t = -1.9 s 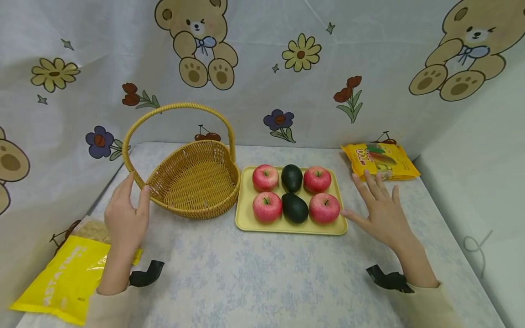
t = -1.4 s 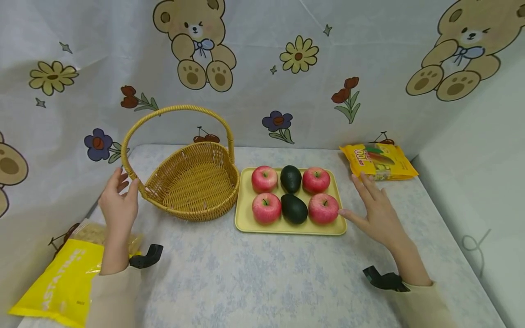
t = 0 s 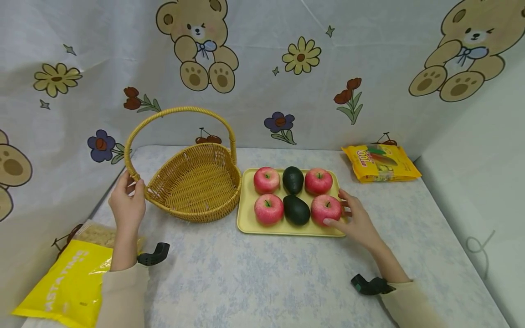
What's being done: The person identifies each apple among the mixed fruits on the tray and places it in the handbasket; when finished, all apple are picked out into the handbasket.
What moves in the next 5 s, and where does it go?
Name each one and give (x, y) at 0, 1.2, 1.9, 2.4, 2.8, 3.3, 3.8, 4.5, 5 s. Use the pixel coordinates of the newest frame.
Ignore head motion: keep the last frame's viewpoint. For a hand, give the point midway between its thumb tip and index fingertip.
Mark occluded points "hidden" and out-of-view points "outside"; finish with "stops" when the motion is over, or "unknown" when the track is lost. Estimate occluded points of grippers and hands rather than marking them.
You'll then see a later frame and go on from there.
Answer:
red apple: (326, 210) (326, 210) (328, 197) (291, 183) (252, 178) (213, 175) (200, 175) (190, 178) (190, 180)
right hand: (336, 205) (333, 209) (333, 196) (295, 182) (256, 177) (216, 174) (204, 175) (194, 179) (195, 180)

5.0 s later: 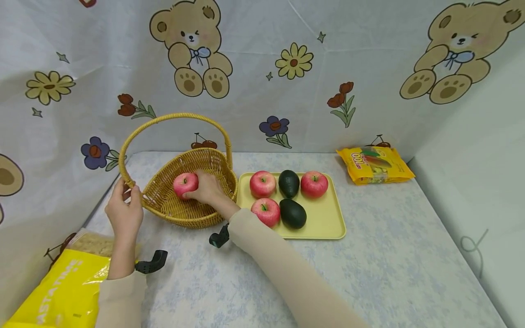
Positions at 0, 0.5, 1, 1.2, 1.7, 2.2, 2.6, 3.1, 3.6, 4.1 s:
right hand: (191, 185) (191, 183) (191, 185) (190, 185) (191, 185) (219, 181) (270, 170) (319, 164) (329, 170) (327, 175)

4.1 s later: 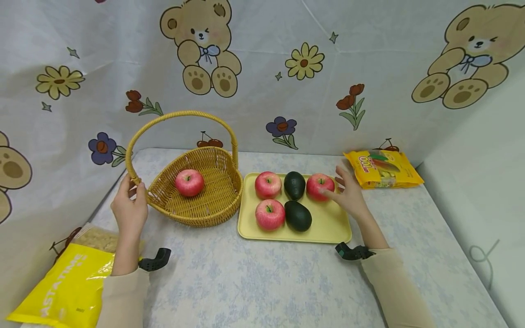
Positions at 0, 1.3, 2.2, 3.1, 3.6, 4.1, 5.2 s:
red apple: (320, 188) (320, 187) (322, 183) (265, 179) (214, 185) (196, 192) (189, 199)
right hand: (334, 177) (327, 185) (329, 179) (269, 176) (218, 183) (200, 193) (192, 197)

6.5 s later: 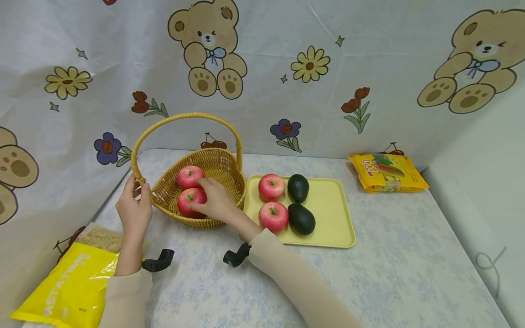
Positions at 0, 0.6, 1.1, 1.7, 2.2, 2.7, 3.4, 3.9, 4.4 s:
right hand: (192, 194) (212, 192) (266, 184) (286, 187) (283, 193) (278, 204) (274, 213) stops

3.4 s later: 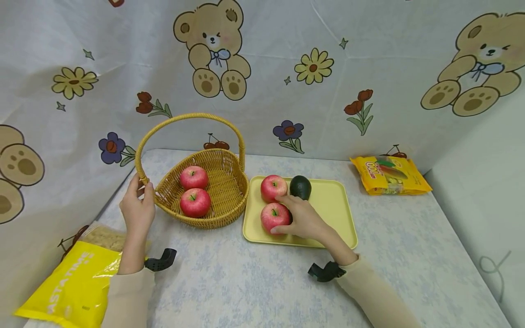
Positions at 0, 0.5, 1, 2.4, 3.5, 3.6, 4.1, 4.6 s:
red apple: (276, 219) (276, 218) (275, 219) (256, 189) (218, 176) stops
right hand: (276, 214) (276, 218) (276, 218) (256, 187) (220, 174) (220, 173) (220, 173) (224, 176)

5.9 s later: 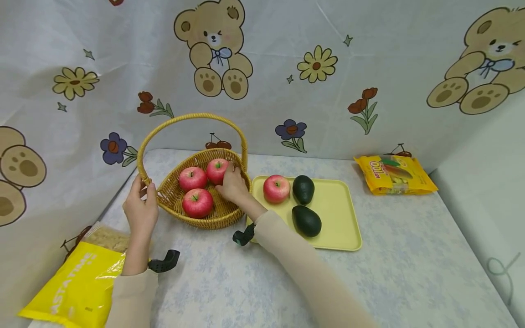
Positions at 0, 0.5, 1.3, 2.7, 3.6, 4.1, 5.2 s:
red apple: (276, 189) (276, 189) (276, 189) (275, 189) (275, 189) (275, 186) (263, 172)
right hand: (226, 173) (231, 175) (282, 164) (278, 184) (278, 187) (279, 185) (265, 170)

